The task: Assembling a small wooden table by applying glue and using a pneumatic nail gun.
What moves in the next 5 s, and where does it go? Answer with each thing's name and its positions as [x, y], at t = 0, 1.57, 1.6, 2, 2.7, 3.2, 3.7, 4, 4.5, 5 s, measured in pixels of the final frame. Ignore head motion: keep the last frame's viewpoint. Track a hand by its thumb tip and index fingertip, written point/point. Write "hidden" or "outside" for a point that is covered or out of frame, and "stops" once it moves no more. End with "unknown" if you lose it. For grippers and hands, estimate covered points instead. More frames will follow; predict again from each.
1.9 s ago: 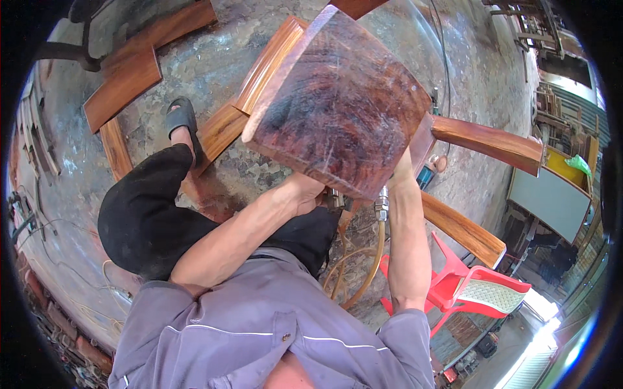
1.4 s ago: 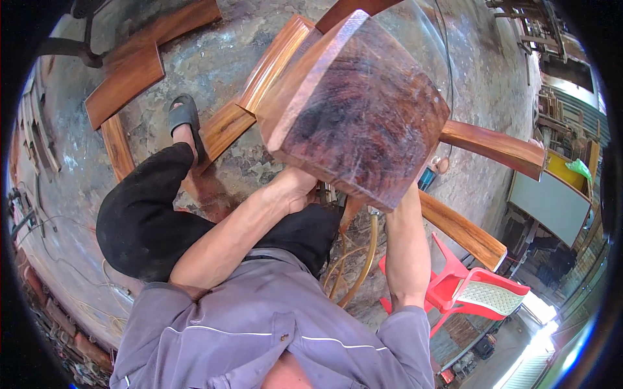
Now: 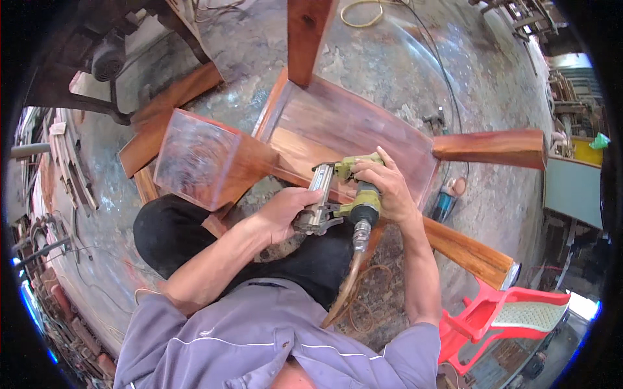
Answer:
green pneumatic nail gun with air hose: [349, 191] [340, 82] [341, 83] [338, 82] [336, 81] [338, 80] [339, 81] [339, 84] [335, 87] [335, 89]
left hand: [320, 185]/[329, 198] [327, 102]/[336, 108] [327, 102]/[337, 109] [326, 105]/[337, 108] [327, 104]/[337, 107] [328, 108]/[338, 106] [328, 109]/[339, 108] [327, 113]/[337, 115] [325, 116]/[334, 122] [324, 115]/[335, 121]
right hand: [361, 190]/[361, 177] [328, 95]/[334, 86] [328, 95]/[333, 86] [327, 92]/[330, 85] [328, 92]/[331, 81] [329, 93]/[331, 82] [333, 95]/[337, 87] [332, 99]/[335, 91] [328, 100]/[328, 90] [329, 101]/[328, 91]

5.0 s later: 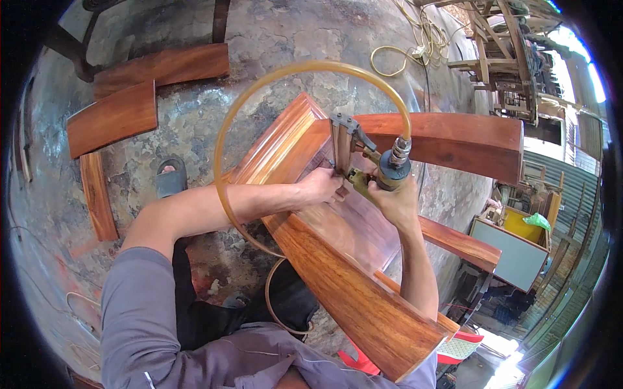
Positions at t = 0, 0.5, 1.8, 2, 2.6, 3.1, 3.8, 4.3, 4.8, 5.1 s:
green pneumatic nail gun with air hose: [370, 163] [364, 172] [362, 173] [362, 174] [360, 174] [358, 189] [354, 188] [353, 188] [356, 199] [350, 200]
left hand: [343, 178]/[347, 185] [334, 198]/[330, 196] [281, 202]/[278, 200] [281, 205]/[279, 201] [282, 210]/[280, 202] [281, 211]/[279, 203] [282, 211]/[278, 203] [280, 212]/[277, 203] [278, 224]/[261, 219] [278, 230]/[263, 223]
right hand: [370, 184]/[372, 171] [364, 195]/[367, 188] [361, 197]/[367, 185] [361, 197]/[367, 184] [360, 199]/[364, 187] [353, 211]/[356, 199] [350, 212]/[357, 203] [350, 212]/[356, 201] [351, 223]/[355, 210] [344, 223]/[351, 214]

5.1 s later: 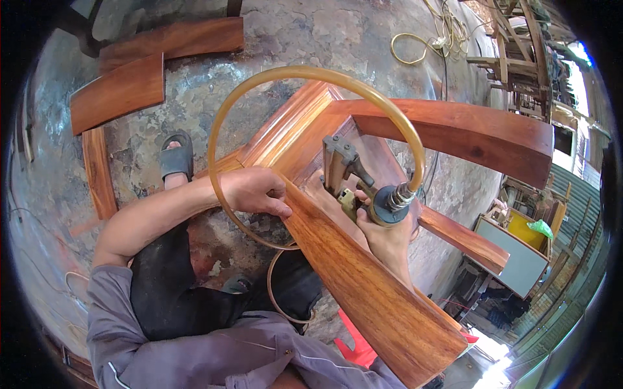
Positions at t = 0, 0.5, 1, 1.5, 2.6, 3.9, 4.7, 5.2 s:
green pneumatic nail gun with air hose: [366, 187] [360, 186] [354, 189] [350, 203] [346, 210] [391, 261] [368, 250] [366, 261]
left hand: [288, 214]/[273, 205] [287, 215]/[270, 206] [287, 215]/[270, 206] [285, 223]/[263, 213] [282, 226]/[281, 212] [360, 301]/[353, 292] [352, 276]/[349, 264] [354, 257]/[352, 262]
right hand: [359, 211]/[367, 202] [353, 214]/[363, 199] [351, 211]/[362, 193] [347, 224]/[358, 211] [343, 226]/[354, 213] [389, 261]/[395, 259] [368, 251]/[382, 250] [369, 269]/[378, 256]

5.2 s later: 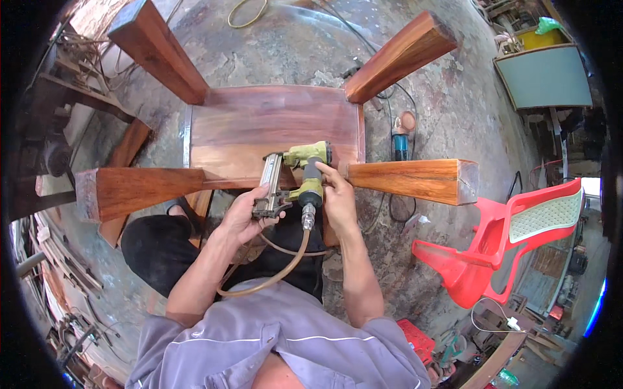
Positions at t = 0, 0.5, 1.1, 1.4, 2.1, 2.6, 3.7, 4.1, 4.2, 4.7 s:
green pneumatic nail gun with air hose: [297, 179] [349, 240] [464, 132] [356, 115] [322, 104] [339, 94] [356, 85] stops
left hand: [264, 183]/[279, 189] [300, 217]/[304, 228] [324, 144]/[318, 134] [341, 132]/[334, 92] [328, 118]/[310, 87] [321, 109]/[303, 90] [321, 97]/[305, 77] stops
right hand: [320, 184]/[318, 166] [371, 228]/[366, 231] [480, 161]/[477, 135] [397, 126]/[386, 111] [359, 111]/[354, 103] [473, 168]/[459, 155] [332, 78]/[348, 88] [332, 78]/[345, 88] [330, 78]/[345, 89] [335, 77]/[352, 88]

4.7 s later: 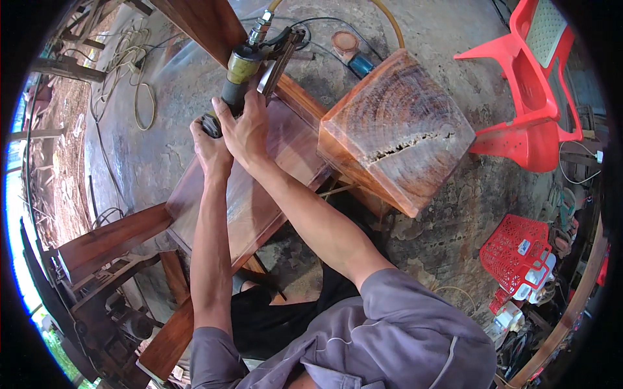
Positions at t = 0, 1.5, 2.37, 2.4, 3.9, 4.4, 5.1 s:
green pneumatic nail gun with air hose: [247, 78] [249, 78] [261, 87] [261, 87] [260, 92] [281, 101] [278, 97]
left hand: [233, 119]/[207, 120] [231, 119]/[207, 121] [245, 129]/[220, 130] [245, 129]/[220, 129] [243, 134]/[221, 137] [257, 141]/[236, 140] [259, 143]/[233, 140]
right hand: [217, 102]/[244, 88] [217, 101]/[240, 97] [226, 113]/[248, 104] [227, 113]/[248, 103] [225, 118]/[247, 112] [244, 130]/[266, 120] [242, 132]/[266, 114]

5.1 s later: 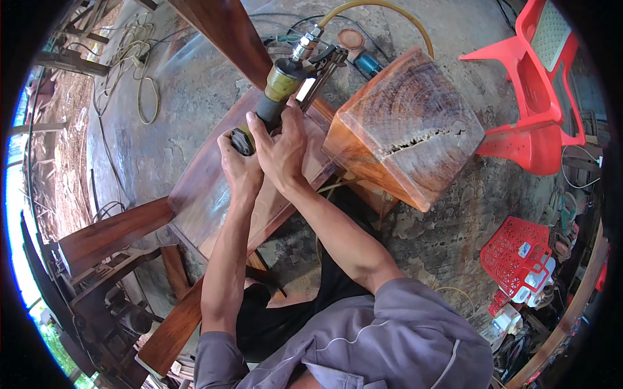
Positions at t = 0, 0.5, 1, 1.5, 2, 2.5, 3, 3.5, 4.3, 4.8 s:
green pneumatic nail gun with air hose: [283, 92] [284, 92] [279, 94] [282, 99] [289, 97] [285, 99] [296, 109] [302, 109] [302, 115] [301, 123]
left hand: [263, 138]/[237, 135] [258, 137]/[239, 136] [263, 141]/[237, 141] [266, 144]/[240, 143] [268, 143]/[244, 142] [268, 147]/[242, 144] [279, 153]/[252, 149] [281, 153]/[253, 149] [282, 150]/[253, 146] [285, 159]/[258, 156]
right hand: [247, 126]/[272, 109] [247, 126]/[269, 114] [244, 128]/[266, 124] [250, 126]/[269, 121] [254, 126]/[274, 115] [251, 128]/[272, 125] [263, 133]/[282, 126] [267, 132]/[285, 127] [269, 131]/[287, 129] [268, 143]/[287, 135]

